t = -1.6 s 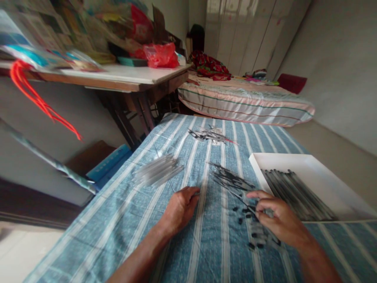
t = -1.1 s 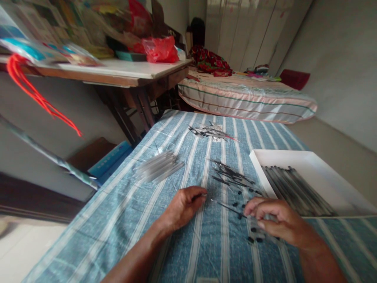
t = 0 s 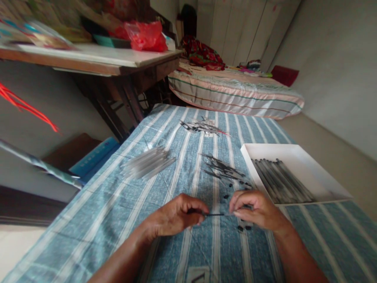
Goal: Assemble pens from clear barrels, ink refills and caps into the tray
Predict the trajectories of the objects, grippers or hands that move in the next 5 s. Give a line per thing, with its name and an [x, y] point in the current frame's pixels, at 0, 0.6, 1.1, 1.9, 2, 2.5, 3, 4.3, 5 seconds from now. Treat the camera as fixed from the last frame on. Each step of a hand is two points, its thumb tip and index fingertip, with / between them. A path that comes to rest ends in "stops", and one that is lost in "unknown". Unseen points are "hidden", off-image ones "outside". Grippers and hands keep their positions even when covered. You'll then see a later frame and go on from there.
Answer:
clear pen barrel: [199, 212] [201, 206] [204, 208] [204, 213] [204, 213] [205, 210] [205, 212] [204, 212] [206, 207]
small black pen plug: hidden [226, 197] [218, 208] [212, 214] [212, 214] [213, 210] [212, 213] hidden [214, 204]
left hand: [207, 222]/[210, 224] [208, 214]/[214, 211] [212, 215]/[214, 213] [209, 220]/[212, 222] [209, 221]/[211, 223] [209, 216]/[209, 220] stops
right hand: [233, 216]/[237, 219] [228, 199]/[225, 200] [218, 212]/[219, 213] [212, 217]/[214, 223] [211, 217]/[214, 223] [211, 214]/[212, 216] [214, 214]/[214, 221] [211, 213]/[217, 221] [215, 205]/[223, 217]

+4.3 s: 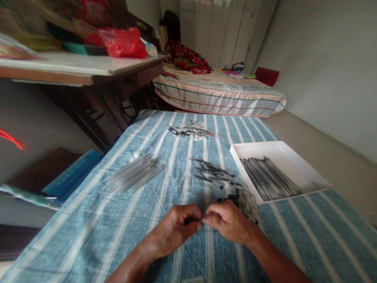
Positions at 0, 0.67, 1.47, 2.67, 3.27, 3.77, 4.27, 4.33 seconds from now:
clear pen barrel: [196, 221] [197, 215] [189, 201] [182, 197] [180, 200] [183, 201] [184, 199] [184, 199]
small black pen plug: hidden [206, 211] [198, 192] [181, 179] [167, 177] stops
clear pen cap: hidden hidden hidden hidden [215, 211] [202, 224] [201, 216] [200, 213]
right hand: [203, 221]/[210, 228] [206, 212]/[215, 224] [236, 186]/[235, 187] [243, 189]/[241, 189] [214, 209]/[215, 213] [202, 227]/[206, 234] [200, 220]/[204, 228] [200, 218]/[203, 227]

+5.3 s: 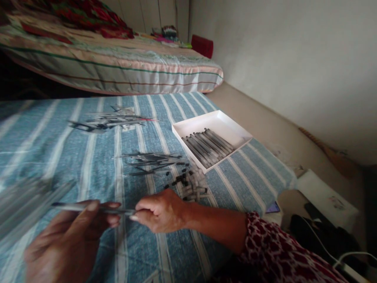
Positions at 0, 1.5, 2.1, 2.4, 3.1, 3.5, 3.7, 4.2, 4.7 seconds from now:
clear pen barrel: [97, 208] [208, 150] hidden hidden hidden hidden hidden hidden hidden
clear pen barrel: hidden hidden hidden hidden [82, 210] [87, 217] [89, 217] [109, 222] [111, 217]
black ink refill: hidden hidden hidden [156, 178] [145, 184] [142, 191] [145, 189] [140, 202] hidden
right hand: [132, 219]/[141, 220] [204, 155]/[206, 155] [170, 182]/[170, 179] [168, 182]/[170, 183] [167, 182]/[164, 186] [166, 186]/[163, 191] [167, 186]/[164, 190] [164, 192]/[163, 197] [166, 196]/[165, 199]

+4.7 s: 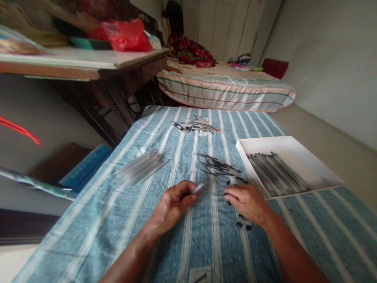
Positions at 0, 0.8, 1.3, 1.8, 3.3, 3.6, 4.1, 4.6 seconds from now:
clear pen barrel: [196, 190] [203, 201] [203, 202] [204, 205] [205, 210] [206, 209] [207, 204] [195, 194]
small black pen plug: [225, 194] [215, 196] [213, 197] [213, 200] [212, 206] [213, 206] [209, 195] [206, 185]
left hand: [197, 197]/[197, 197] [207, 209]/[213, 205] [207, 209]/[213, 206] [208, 210]/[212, 212] [207, 214]/[211, 221] [208, 214]/[210, 221] [208, 209]/[213, 208] [196, 199]/[197, 195]
right hand: [227, 195]/[225, 197] [219, 199]/[219, 197] [217, 199]/[216, 197] [215, 201]/[214, 201] [213, 206]/[221, 218] [213, 207]/[223, 219] [213, 200]/[222, 212] [243, 180]/[242, 184]

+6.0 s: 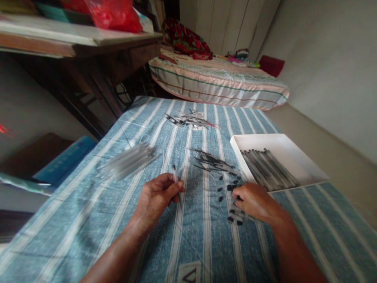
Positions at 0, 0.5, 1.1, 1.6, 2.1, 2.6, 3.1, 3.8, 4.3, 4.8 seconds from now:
clear pen barrel: [177, 185] [179, 190] [184, 190] [183, 188] [195, 184] [266, 169] hidden hidden hidden hidden
small black pen plug: [174, 167] [163, 167] [165, 171] [163, 173] [177, 171] hidden hidden hidden hidden hidden
clear pen cap: [236, 196] [207, 213] [201, 204] [199, 199] [206, 191] hidden hidden hidden hidden hidden
clear pen barrel: hidden hidden hidden hidden hidden hidden hidden [164, 174] [180, 205] [178, 184]
left hand: [186, 183]/[180, 187] [181, 180]/[177, 184] [186, 182]/[182, 187] [186, 182]/[182, 186] [191, 182]/[189, 182] [147, 169]/[146, 163] [148, 172]/[150, 167] [161, 182]/[165, 181] [190, 197]/[193, 198] [179, 189]/[180, 188]
right hand: [240, 202]/[237, 205] [210, 218]/[213, 220] [201, 210]/[202, 212] [203, 203]/[205, 211] [211, 191]/[209, 197] [267, 169]/[267, 173] [239, 177]/[235, 178] [231, 196]/[231, 201] [220, 180]/[218, 176] [221, 181]/[220, 182]

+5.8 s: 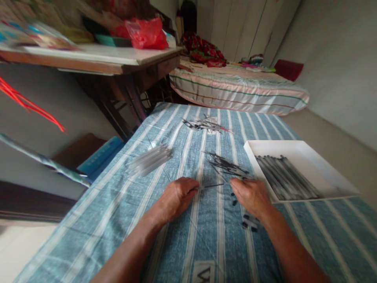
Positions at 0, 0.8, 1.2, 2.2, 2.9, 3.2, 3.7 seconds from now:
clear pen barrel: [196, 189] [203, 187] [210, 196] [211, 199] stops
small black pen plug: hidden hidden [223, 193] [220, 197] stops
left hand: [197, 191]/[201, 193] [207, 192]/[206, 192] [212, 201]/[212, 203] [213, 204]/[214, 210] stops
right hand: [233, 185]/[231, 188] [233, 193]/[231, 200] [228, 194]/[227, 193] [223, 198]/[221, 197] [220, 201]/[219, 203] [220, 200]/[222, 207] [219, 200]/[221, 208]

